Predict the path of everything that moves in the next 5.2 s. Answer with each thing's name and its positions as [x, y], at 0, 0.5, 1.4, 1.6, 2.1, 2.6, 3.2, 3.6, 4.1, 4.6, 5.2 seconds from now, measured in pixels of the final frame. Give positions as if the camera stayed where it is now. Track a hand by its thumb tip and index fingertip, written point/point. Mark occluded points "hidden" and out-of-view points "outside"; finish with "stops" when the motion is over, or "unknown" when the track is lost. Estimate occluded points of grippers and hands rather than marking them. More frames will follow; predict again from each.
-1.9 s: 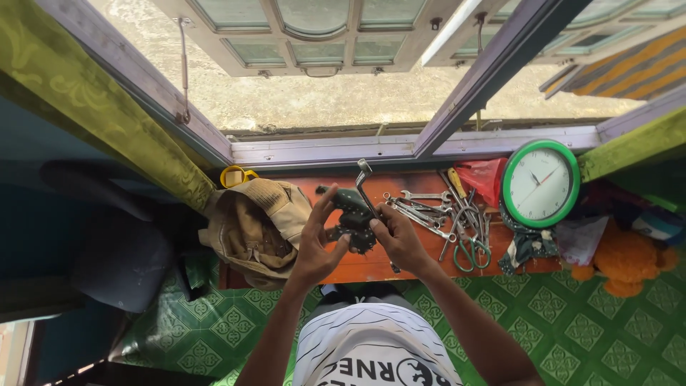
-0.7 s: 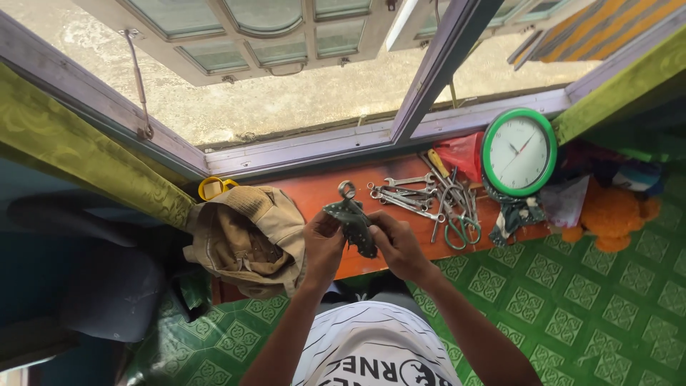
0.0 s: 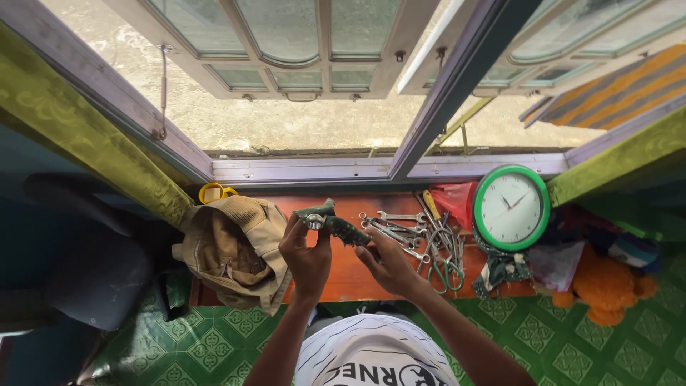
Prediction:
dark green dotted cloth: [338, 224] [327, 224] [321, 239] [308, 237] [294, 228] [329, 233] [294, 220] [306, 233] [300, 216] [332, 221] [292, 209]
long silver double ring wrench: [346, 233] [350, 229] [324, 237] [319, 243] [313, 242] [327, 231] [308, 235] [299, 233] [313, 231] [327, 224] [324, 231]
left hand: [330, 221]/[326, 209] [326, 223]/[321, 214] [314, 236]/[313, 223] [300, 237]/[296, 224] [283, 225]/[280, 216] [321, 233]/[321, 225] [286, 220]/[285, 216] [296, 230]/[299, 226] [285, 213]/[289, 217] [325, 225]/[329, 228] [291, 221]/[285, 207]
right hand: [357, 249]/[358, 244] [361, 238]/[368, 244] [333, 247]/[330, 253] [319, 255]/[319, 257] [326, 257]/[322, 256] [346, 249]/[342, 250] [331, 247]/[319, 241] [319, 248]/[309, 244] [330, 250]/[326, 246] [345, 238]/[340, 234] [344, 244]/[338, 242]

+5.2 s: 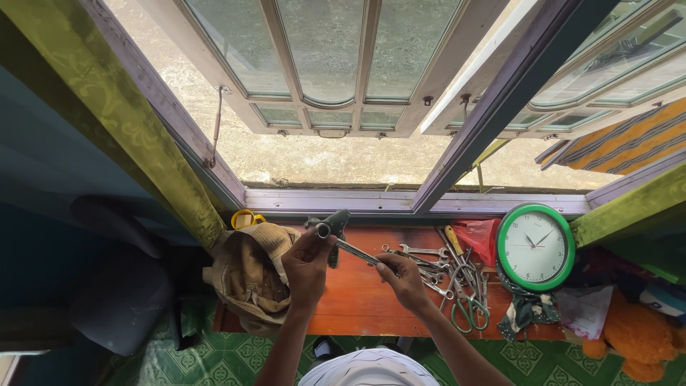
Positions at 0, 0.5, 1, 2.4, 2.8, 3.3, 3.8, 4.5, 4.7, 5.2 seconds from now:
dark green dotted cloth: [333, 228] [333, 234] [348, 228] [332, 242] [346, 247] [369, 235] [401, 280] [387, 262] [387, 247] [392, 238]
long silver double ring wrench: [358, 253] [364, 253] [378, 243] [363, 263] [376, 258] [389, 266] [391, 272] [385, 260] [386, 254] [390, 241]
left hand: [332, 240]/[327, 227] [339, 244]/[333, 234] [339, 234]/[340, 229] [337, 254]/[329, 241] [344, 251]/[338, 235] [365, 252]/[360, 236] [393, 278]/[400, 258] [331, 248]/[379, 235] [347, 243]/[371, 222] [391, 250]/[378, 222]
right hand: [378, 267]/[371, 265] [383, 266]/[377, 267] [396, 257]/[393, 251] [375, 276]/[373, 275] [391, 271]/[394, 267] [410, 273]/[406, 272] [393, 292]/[388, 295] [392, 278]/[376, 284] [394, 271]/[380, 278] [396, 256]/[381, 252]

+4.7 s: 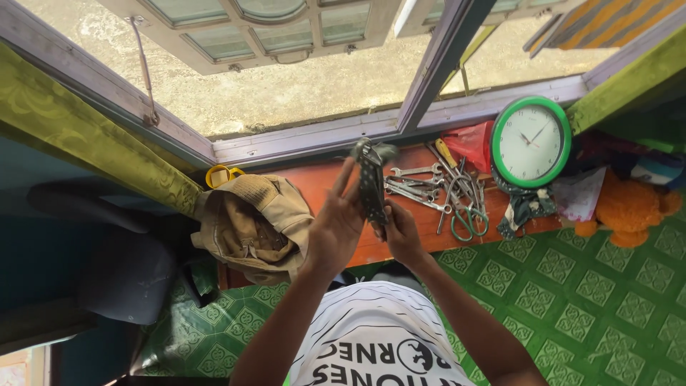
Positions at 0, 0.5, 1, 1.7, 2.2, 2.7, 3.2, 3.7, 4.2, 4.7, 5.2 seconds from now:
dark green dotted cloth: [372, 184] [377, 173] [353, 161] [391, 178] [379, 213] [350, 220] [313, 219] [302, 219] [316, 206] [355, 211] [335, 192]
long silver double ring wrench: [375, 191] [377, 176] [362, 181] [364, 155] [394, 166] [394, 164] [382, 180] [371, 178] [375, 169] [398, 152] [416, 143]
left hand: [327, 188]/[351, 160] [378, 186]/[360, 158] [349, 161]/[334, 137] [381, 175]/[377, 160] [380, 198]/[380, 190] [354, 226]/[351, 204] [324, 222]/[308, 198] [307, 226]/[304, 209] [311, 211]/[311, 201] [352, 212]/[348, 206] [352, 204]/[349, 194]
right hand: [386, 207]/[373, 217] [385, 191]/[369, 190] [380, 207]/[376, 218] [407, 156]/[379, 186] [382, 168]/[375, 177] [413, 140]/[397, 154] [362, 194]/[367, 176] [353, 192]/[358, 175] [362, 178]/[369, 165] [391, 159]/[397, 141] [398, 157]/[403, 143]

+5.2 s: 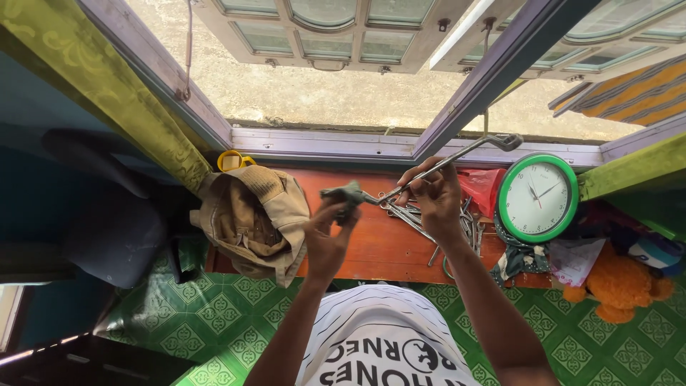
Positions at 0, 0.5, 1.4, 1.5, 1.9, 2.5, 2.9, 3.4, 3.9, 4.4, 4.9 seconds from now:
dark green dotted cloth: [344, 199] [359, 215] [363, 230] [366, 230] [377, 215] [398, 178] [430, 200] [419, 181] [408, 183] [409, 178] [414, 159]
long silver double ring wrench: [433, 169] [386, 178] [366, 231] [366, 232] [372, 219] [392, 205] [405, 195] [409, 200] [406, 204] [402, 199] [399, 189]
left hand: [358, 215]/[357, 205] [364, 229]/[364, 212] [351, 232]/[343, 210] [352, 228]/[339, 205] [370, 220]/[366, 202] [387, 181]/[379, 161] [419, 196]/[418, 183] [410, 179]/[401, 157] [397, 189]/[380, 160] [403, 187]/[395, 165] [399, 166]/[402, 141]
right hand: [413, 179]/[421, 167] [373, 196]/[375, 185] [357, 243]/[356, 234] [358, 244]/[356, 237] [368, 234]/[366, 223] [402, 221]/[394, 225] [428, 208]/[418, 218] [431, 212]/[416, 235] [428, 221]/[415, 224] [405, 222]/[399, 212] [397, 208]/[394, 199]

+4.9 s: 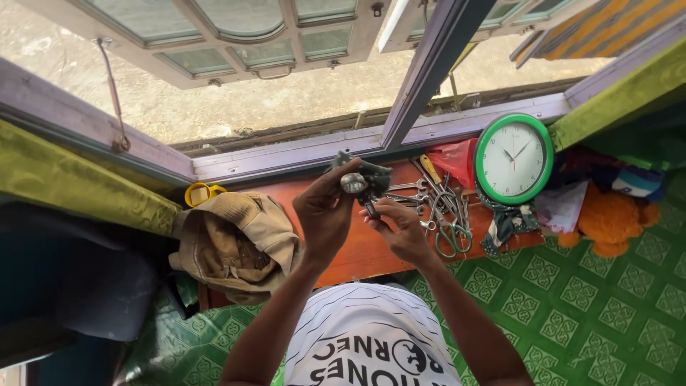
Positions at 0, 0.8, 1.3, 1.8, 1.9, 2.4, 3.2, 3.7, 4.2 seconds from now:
dark green dotted cloth: [370, 176] [401, 200] [382, 196] [364, 235] [361, 230] [361, 245] [339, 239] [297, 246] [272, 228]
long silver double ring wrench: [367, 203] [391, 198] [383, 218] [346, 218] [342, 223] [359, 217] [352, 209] [351, 169] [325, 194]
left hand: [356, 186]/[353, 161] [392, 202]/[392, 183] [372, 201]/[372, 187] [349, 229]/[353, 217] [347, 233]/[350, 221] [362, 255]/[362, 243] [345, 264]/[340, 250] [305, 259]/[299, 252] [276, 231]/[270, 220]
right hand: [370, 222]/[364, 214] [391, 231]/[384, 224] [394, 239]/[380, 232] [376, 223]/[370, 223] [370, 207]/[362, 208] [359, 206]/[357, 212] [352, 213]/[345, 204] [349, 178]/[346, 173] [327, 198]/[327, 192]

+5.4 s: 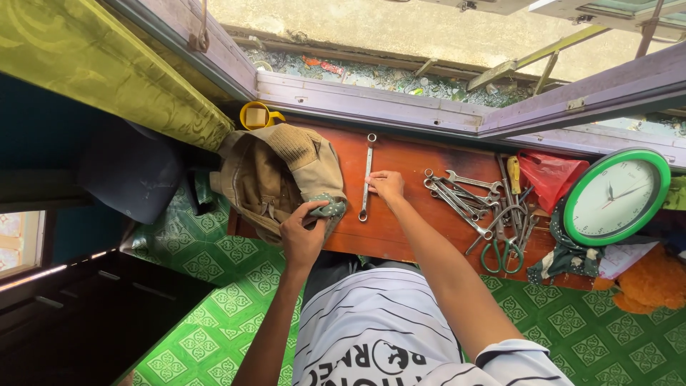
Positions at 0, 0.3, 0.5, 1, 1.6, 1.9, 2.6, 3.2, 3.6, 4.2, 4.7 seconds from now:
dark green dotted cloth: [327, 210] [329, 210] [330, 210] [332, 210] [389, 228] [414, 239] [423, 246] [419, 248] [415, 254] [427, 256] [435, 291]
long silver double ring wrench: [459, 209] [459, 209] [459, 209] [459, 209] [459, 209] [459, 209] [459, 209] [455, 216] [452, 222] [443, 218] [475, 244]
left hand: [327, 214]/[326, 201] [329, 213]/[327, 201] [328, 214]/[327, 201] [331, 213]/[330, 200] [386, 230]/[389, 218] [413, 239]/[416, 229] [422, 247]/[425, 237] [418, 250]/[422, 240] [413, 254]/[417, 245] [428, 260]/[429, 248] [433, 272]/[442, 280]
right hand: [367, 178]/[369, 175] [367, 176]/[368, 175] [367, 176]/[368, 175] [368, 177]/[368, 176] [429, 212]/[429, 213] [458, 228]/[460, 221] [457, 224]/[461, 220] [453, 225]/[456, 220] [447, 231]/[447, 225] [434, 234]/[429, 220] [460, 251]/[452, 236]

